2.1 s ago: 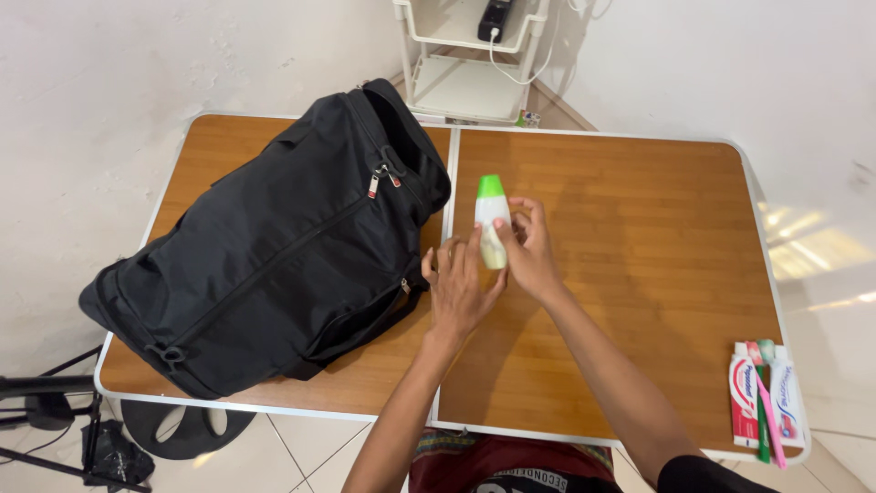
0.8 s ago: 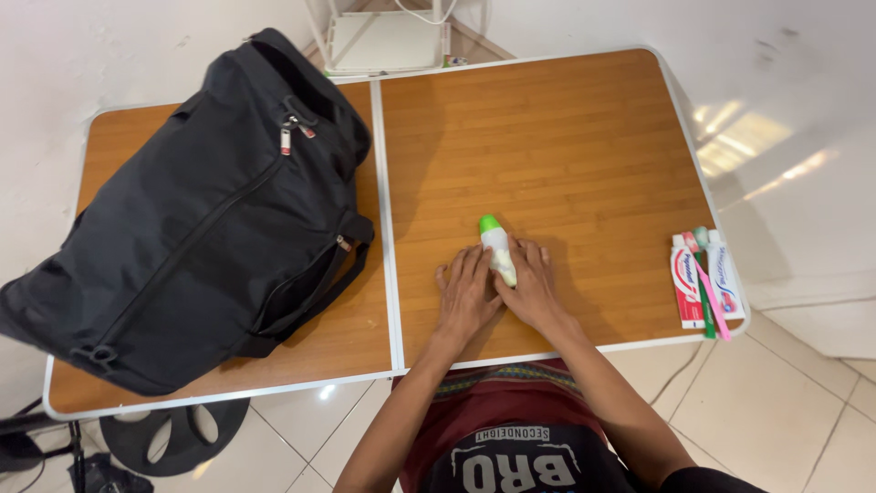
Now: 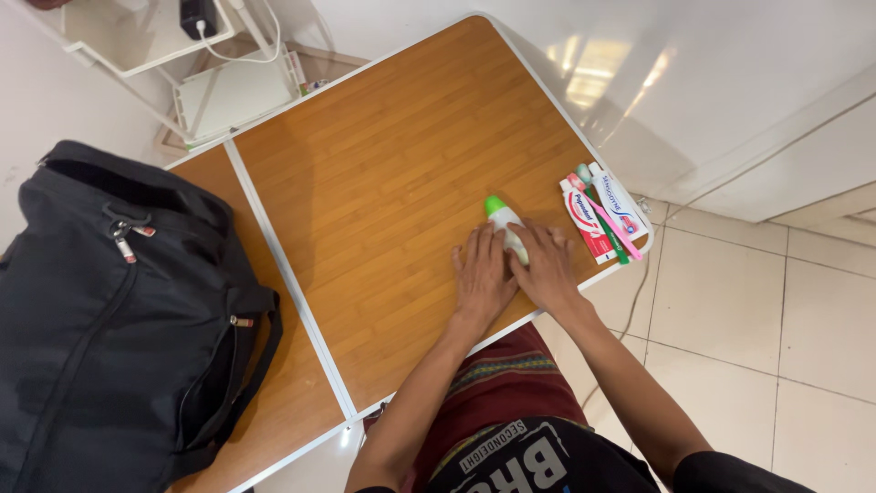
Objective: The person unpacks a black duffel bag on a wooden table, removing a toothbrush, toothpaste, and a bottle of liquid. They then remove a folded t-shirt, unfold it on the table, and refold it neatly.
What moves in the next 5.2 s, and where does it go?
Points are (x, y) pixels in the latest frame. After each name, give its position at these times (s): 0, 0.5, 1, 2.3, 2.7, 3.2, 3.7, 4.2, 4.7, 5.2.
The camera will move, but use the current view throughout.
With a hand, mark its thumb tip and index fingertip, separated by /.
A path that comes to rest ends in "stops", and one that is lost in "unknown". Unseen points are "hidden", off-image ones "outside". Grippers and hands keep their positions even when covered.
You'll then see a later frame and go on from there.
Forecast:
white bottle with green cap: (508, 229) (556, 227) (563, 226) stops
left hand: (516, 274)/(501, 230) (565, 271)/(557, 228) (580, 272)/(568, 227) (457, 263)/(449, 244) (406, 278)/(396, 255) (398, 281)/(385, 255) (391, 282)/(381, 263) (328, 268)/(318, 255) (212, 250)/(196, 242) (142, 250)/(117, 250)
right hand: (511, 256)/(512, 226) (564, 253)/(568, 223) (572, 255)/(577, 223) (469, 261)/(467, 241) (422, 276)/(417, 252) (415, 275)/(408, 250) (408, 273)/(403, 251) (342, 259)/(331, 238) (230, 238)/(204, 219) (163, 242)/(122, 226)

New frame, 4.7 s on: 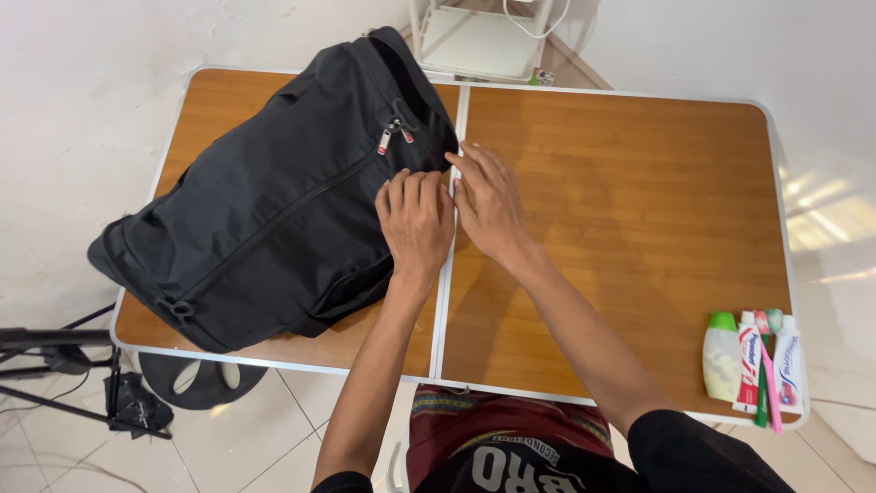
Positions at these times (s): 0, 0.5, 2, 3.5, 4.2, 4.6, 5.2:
black duffel bag: (281, 199) (281, 199) (274, 206) (281, 205) (294, 195) (295, 188) (299, 182)
left hand: (443, 185)/(436, 172) (386, 151)/(369, 140) (344, 180)/(339, 187) (213, 268)/(215, 277) (233, 273)/(210, 254) (297, 249)/(279, 224) (292, 204)/(272, 165)
right hand: (458, 183)/(450, 155) (405, 154)/(389, 124) (374, 171)/(355, 143) (314, 222)/(320, 208) (358, 204)/(361, 200) (367, 176)/(373, 168) (356, 218)/(372, 213)

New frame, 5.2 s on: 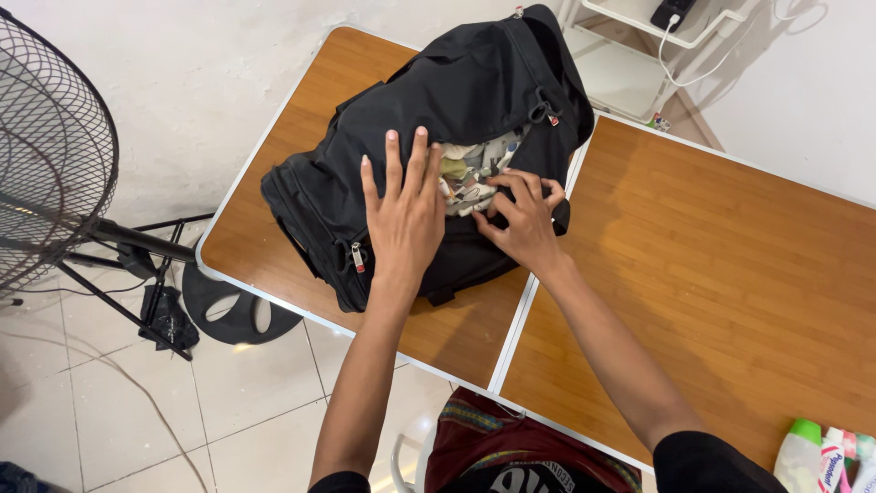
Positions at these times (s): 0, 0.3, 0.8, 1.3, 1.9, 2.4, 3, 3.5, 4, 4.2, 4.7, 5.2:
cream Mickey Mouse baby romper: (458, 151) (458, 151) (458, 151) (440, 152) (535, 193) (631, 223) (670, 331) (679, 328) (682, 335) (685, 332) (692, 342) (666, 341)
left hand: (435, 186)/(433, 144) (433, 189)/(414, 130) (423, 197)/(401, 132) (442, 196)/(406, 133) (460, 200)/(442, 134) (551, 236)/(567, 226) (596, 353)/(594, 328) (628, 316)/(616, 301) (688, 316)/(667, 288) (689, 313)/(671, 288) (686, 338)/(661, 346) (635, 344)/(618, 330)
right hand: (476, 216)/(495, 216) (478, 206)/(479, 178) (484, 187)/(491, 170) (454, 166)/(454, 158) (590, 172)/(595, 166) (724, 229)/(721, 217) (694, 296)/(701, 285) outside/(872, 456) outside outside (808, 282)/(810, 271) (645, 323)/(654, 292)

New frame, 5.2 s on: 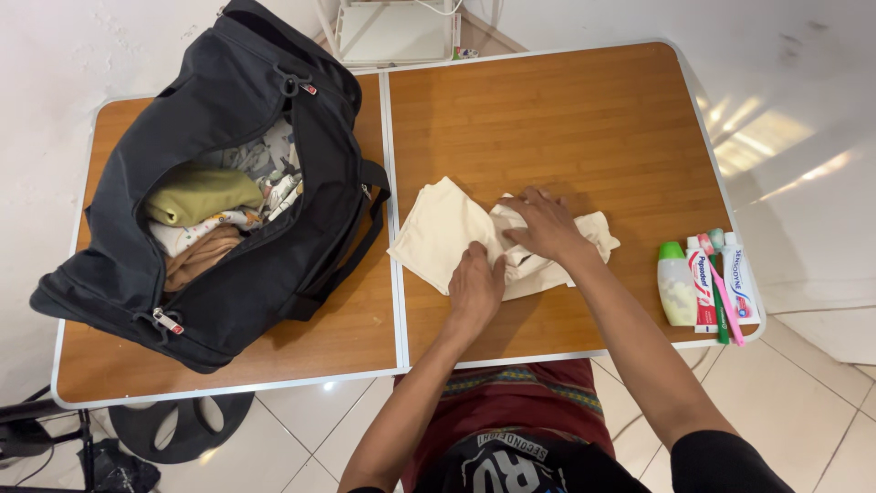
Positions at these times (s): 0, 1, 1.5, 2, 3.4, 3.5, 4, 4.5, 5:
cream Mickey Mouse baby romper: (500, 244) (493, 235) (492, 242) (493, 221) (505, 196) (508, 194) (521, 189) (516, 200) (514, 207)
left hand: (503, 258)/(485, 254) (466, 257)/(456, 256) (469, 239)/(467, 226) (499, 238)/(488, 230) (500, 226)/(479, 194) (500, 226)/(482, 194) (483, 213)/(471, 174) (455, 219)/(425, 193) (494, 273)/(445, 246)
right hand: (512, 236)/(506, 206) (487, 267)/(491, 230) (486, 288)/(486, 242) (525, 195)/(522, 184) (515, 212)/(529, 183) (521, 210)/(531, 179) (548, 206)/(555, 175) (529, 235)/(549, 202) (511, 239)/(510, 211)

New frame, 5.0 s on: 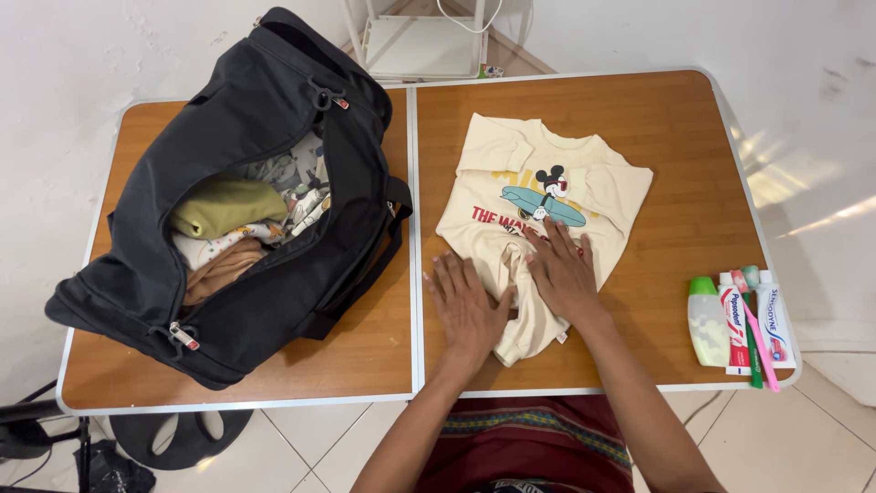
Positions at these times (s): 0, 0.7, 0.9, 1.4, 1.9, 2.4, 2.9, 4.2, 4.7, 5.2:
cream Mickey Mouse baby romper: (534, 226) (533, 237) (532, 239) (525, 241) (523, 244) (515, 249) (509, 249) (512, 248) (518, 248) (518, 251)
left hand: (511, 292)/(462, 261) (436, 294)/(440, 268) (427, 300)/(421, 275) (416, 321)/(418, 300) (481, 344)/(467, 333) (421, 321)/(416, 302) (418, 313)/(404, 286) (483, 301)/(463, 265) (488, 307)/(456, 265) (446, 265)/(421, 245)
right hand: (529, 258)/(529, 229) (523, 267)/(533, 237) (522, 268)/(533, 238) (518, 270)/(531, 240) (499, 242)/(497, 221) (495, 237)/(493, 217) (481, 275)/(472, 263) (502, 280)/(511, 241) (504, 286)/(514, 250) (527, 239)/(532, 219)

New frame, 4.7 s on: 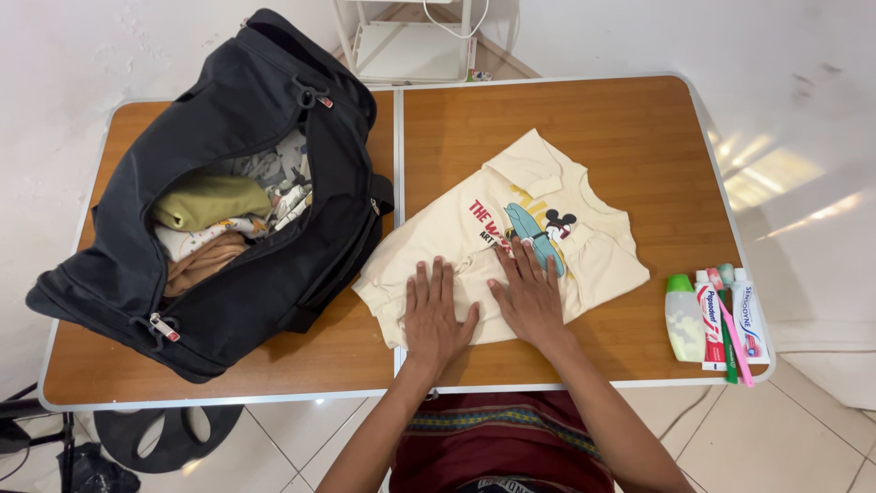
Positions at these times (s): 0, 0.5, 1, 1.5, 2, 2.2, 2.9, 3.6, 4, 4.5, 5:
left hand: (475, 303)/(444, 262) (434, 262)/(410, 243) (411, 265)/(394, 237) (359, 262)/(334, 241) (342, 264)/(316, 234) (343, 263)/(314, 231) (435, 271)/(421, 249) (439, 242)/(433, 219) (427, 223)/(433, 187) (424, 202)/(428, 196) (434, 206)/(428, 195)
right hand: (492, 283)/(501, 247) (513, 235)/(518, 216) (498, 214)/(505, 185) (382, 252)/(364, 208) (356, 267)/(340, 212) (358, 265)/(342, 212) (513, 205)/(512, 189) (553, 193)/(545, 180) (573, 172)/(549, 145) (558, 171)/(556, 155) (604, 165)/(607, 151)

